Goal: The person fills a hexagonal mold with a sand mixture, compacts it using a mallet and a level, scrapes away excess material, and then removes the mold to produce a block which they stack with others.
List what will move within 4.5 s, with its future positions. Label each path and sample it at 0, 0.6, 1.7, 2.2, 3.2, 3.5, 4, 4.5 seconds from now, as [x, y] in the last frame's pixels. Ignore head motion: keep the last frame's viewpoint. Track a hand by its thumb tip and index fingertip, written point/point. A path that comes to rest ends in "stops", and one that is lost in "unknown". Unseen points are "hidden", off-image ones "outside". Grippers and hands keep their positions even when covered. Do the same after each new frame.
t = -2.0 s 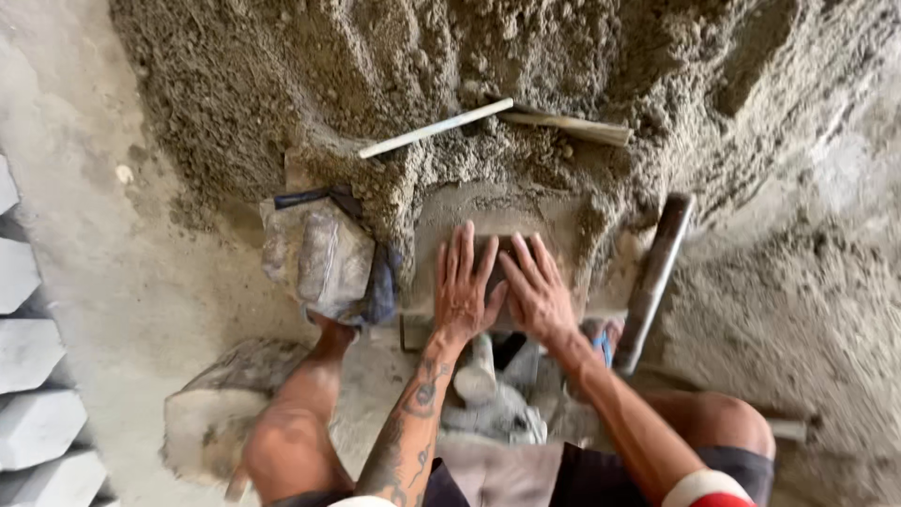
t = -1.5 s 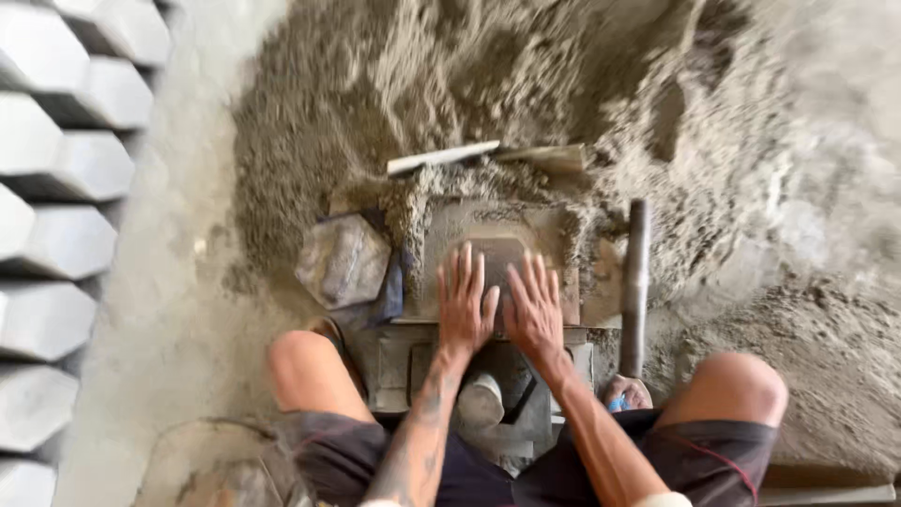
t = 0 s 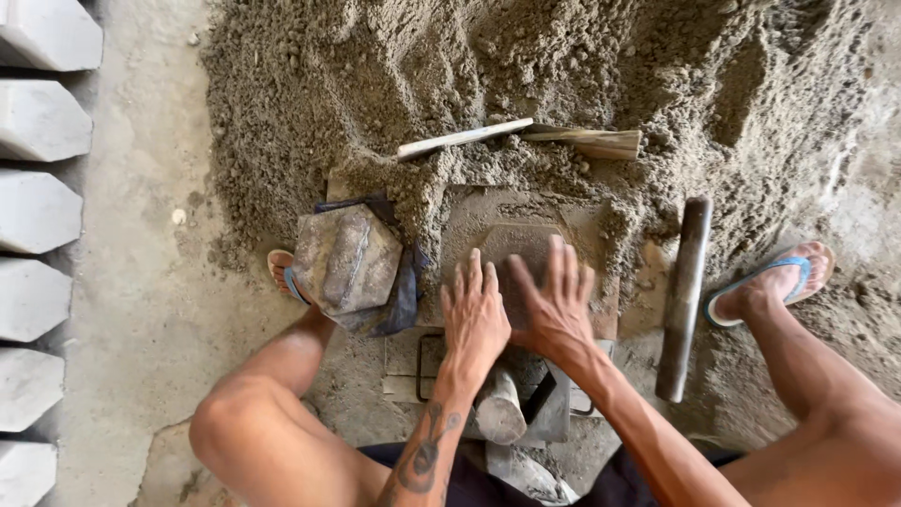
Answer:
flat hexagonal base plate: [518, 268] [513, 249] [522, 268] stops
square metal mold with hexagonal cavity: [514, 392] [514, 392] [514, 392] [503, 363] [536, 283] [534, 266] stops
left hand: [496, 298]/[489, 266] [523, 269]/[496, 249] [510, 301]/[509, 294] [432, 340]/[417, 345] [404, 232]/[407, 259] [414, 217]/[408, 244] [637, 404]/[629, 273] [542, 286]/[578, 239]
right hand: [509, 340]/[514, 258] [513, 325]/[524, 250] [522, 327]/[540, 286] [579, 355]/[576, 354] [673, 250]/[657, 270] [664, 238]/[648, 254] [599, 272]/[583, 239] [576, 295]/[571, 228]

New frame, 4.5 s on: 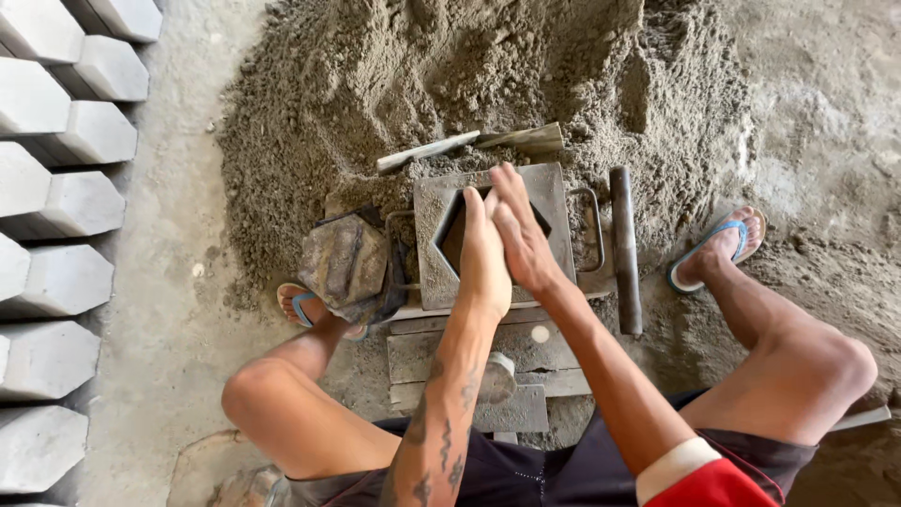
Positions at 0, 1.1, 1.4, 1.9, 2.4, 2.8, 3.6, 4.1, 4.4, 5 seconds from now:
white flat scraper board: [428, 149] [455, 64] [496, 34] [490, 122] [464, 104] [449, 132] [431, 223] [426, 233] stops
brownish flat scraper board: [521, 138] [609, 34] [628, 43] [596, 139] [565, 136] [564, 105] [508, 186] [485, 144] [465, 159] [480, 169]
left hand: [468, 189]/[501, 177] [436, 86]/[441, 80] [483, 52]/[485, 50] [500, 133]/[498, 143] [471, 119]/[467, 128] [458, 179]/[442, 152] [443, 246]/[438, 236] [434, 249]/[427, 248] [429, 246]/[420, 240] [428, 248]/[423, 240]
right hand: [501, 207]/[492, 167] [634, 33]/[627, 42] [640, 60]/[636, 49] [587, 141]/[584, 144] [554, 122]/[551, 121] [544, 182]/[561, 127] [536, 206]/[518, 193] [499, 133]/[509, 139] [487, 154]/[465, 166] [504, 181]/[481, 170]

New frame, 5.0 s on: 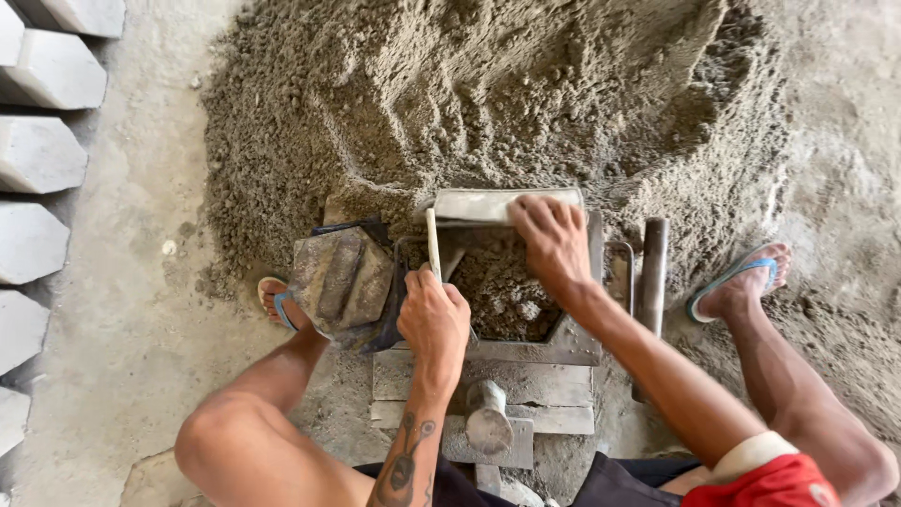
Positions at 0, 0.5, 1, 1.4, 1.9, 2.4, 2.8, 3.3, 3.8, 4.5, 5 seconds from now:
white flat scraper board: [436, 270] [486, 249] [444, 274] [465, 223] [442, 260] [444, 253] [446, 255] [463, 231] [440, 286] [484, 246] [443, 271]
brownish flat scraper board: [508, 207] [565, 220] [566, 240] [593, 294] [653, 271] [590, 184] [556, 190] [573, 194] [526, 251] [549, 338] [624, 186]
left hand: [438, 290]/[433, 278] [488, 259]/[491, 233] [453, 265]/[433, 246] [464, 239]/[466, 214] [449, 257]/[439, 241] [446, 248]/[438, 241] [444, 251]/[439, 238] [471, 239]/[457, 224] [443, 283]/[432, 266] [490, 242]/[519, 229] [448, 267]/[440, 261]
right hand: [534, 225]/[510, 209] [582, 253]/[565, 245] [589, 274]/[566, 248] [619, 315]/[603, 310] [681, 294]/[669, 269] [594, 175]/[586, 164] [550, 179]/[542, 176] [594, 226]/[585, 217] [545, 264]/[533, 252] [566, 332]/[573, 334] [657, 188]/[645, 166]

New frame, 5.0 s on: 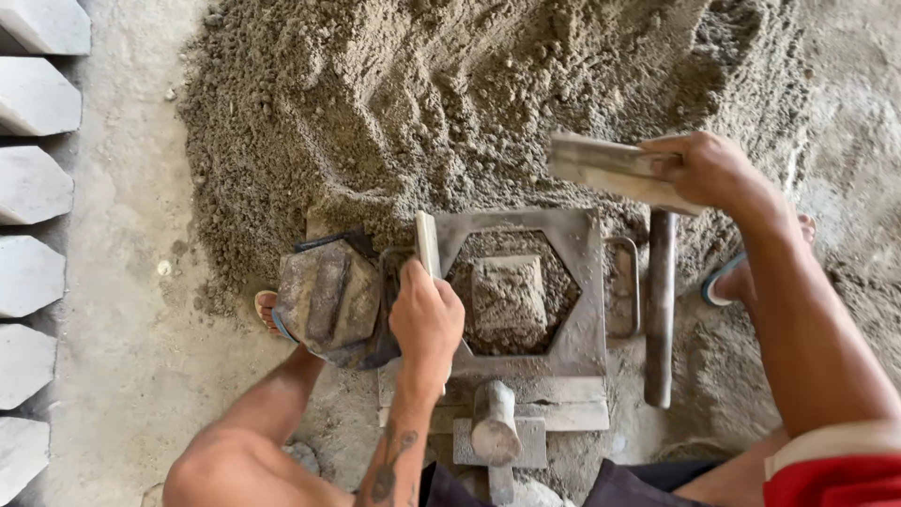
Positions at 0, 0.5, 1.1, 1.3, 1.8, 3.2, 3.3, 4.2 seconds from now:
white flat scraper board: [431, 282] [431, 272] [472, 285] [429, 307] [473, 278] [443, 265] [444, 264] [432, 304]
brownish flat scraper board: [624, 172] [520, 192] [549, 225] [517, 253] [548, 277] [493, 191] [511, 185] [521, 263]
left hand: [435, 278]/[427, 271] [434, 284]/[426, 269] [465, 289]/[477, 262] [431, 305]/[419, 280] [484, 293]/[472, 270] [443, 281]/[434, 255] [444, 280]/[435, 253] [441, 308]/[421, 281]
right hand: [660, 173]/[645, 148] [543, 180]/[525, 172] [587, 265]/[573, 249] [543, 272]/[518, 254] [573, 337]/[562, 312] [501, 186]/[487, 177] [517, 178]/[505, 165] [554, 280]/[525, 263]

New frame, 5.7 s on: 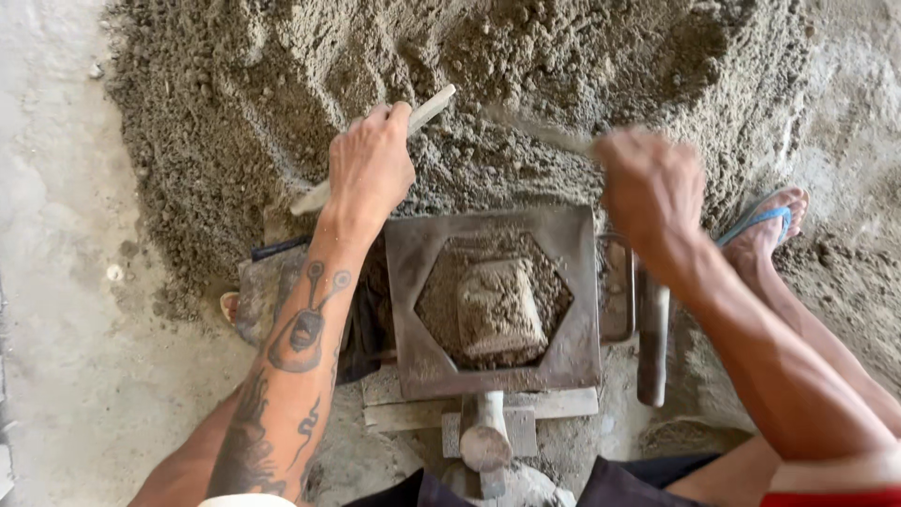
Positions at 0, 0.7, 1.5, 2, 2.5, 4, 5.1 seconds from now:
white flat scraper board: [374, 149] [396, 141] stops
brownish flat scraper board: [570, 141] [529, 134] stops
hexagonal press lid with reddish handle: outside outside outside outside outside [507, 277] [506, 288]
thick dark metal rod: [653, 310] [653, 310] [653, 310] [653, 310] [653, 310] [653, 310] [694, 326]
left hand: [385, 143]/[404, 121] [478, 174]/[478, 138] [669, 482]/[680, 389] outside outside [504, 322]/[517, 275] [517, 323]/[515, 291]
right hand: [612, 165]/[606, 165] [560, 164]/[520, 162] [675, 398]/[585, 305] outside/[256, 494] outside [538, 251]/[558, 284] [669, 338]/[668, 352]

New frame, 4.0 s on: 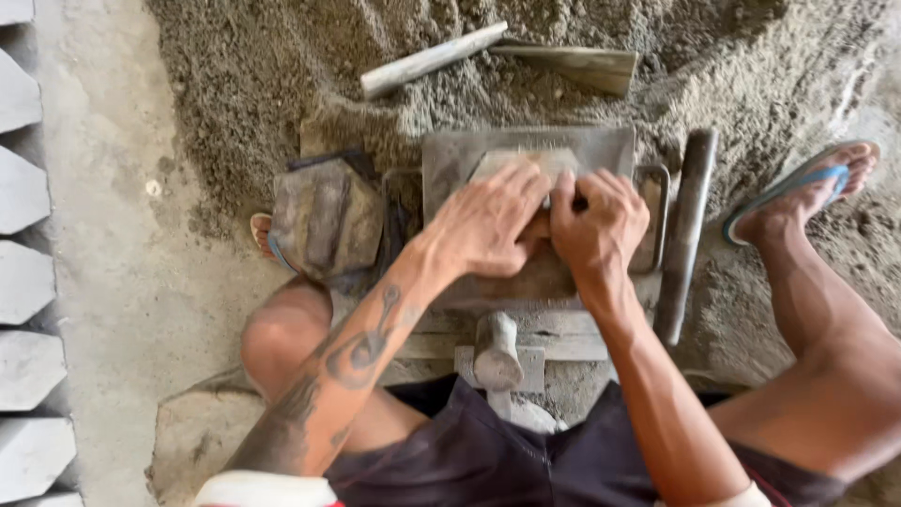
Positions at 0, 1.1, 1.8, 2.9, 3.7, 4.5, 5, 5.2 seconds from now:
hexagonal press lid with reddish handle: [528, 208] [527, 220] [525, 223] [528, 230] [524, 223] [528, 229] [525, 222] [522, 213]
thick dark metal rod: [684, 237] [708, 265] [807, 242] [519, 309] [560, 296] [650, 271] [634, 270] [634, 270]
left hand: [523, 244]/[540, 198] [535, 249]/[535, 218] [491, 287]/[494, 166] [493, 280]/[492, 176] [490, 278]/[492, 168] [487, 265]/[496, 176] [513, 256]/[514, 179] [503, 229]/[501, 195]
right hand: [563, 178]/[579, 213] [682, 277]/[679, 292] [723, 398]/[595, 397] [518, 321]/[510, 365] [556, 303]/[553, 350] [667, 273]/[630, 307] [562, 249]/[566, 211] [543, 235]/[543, 209]

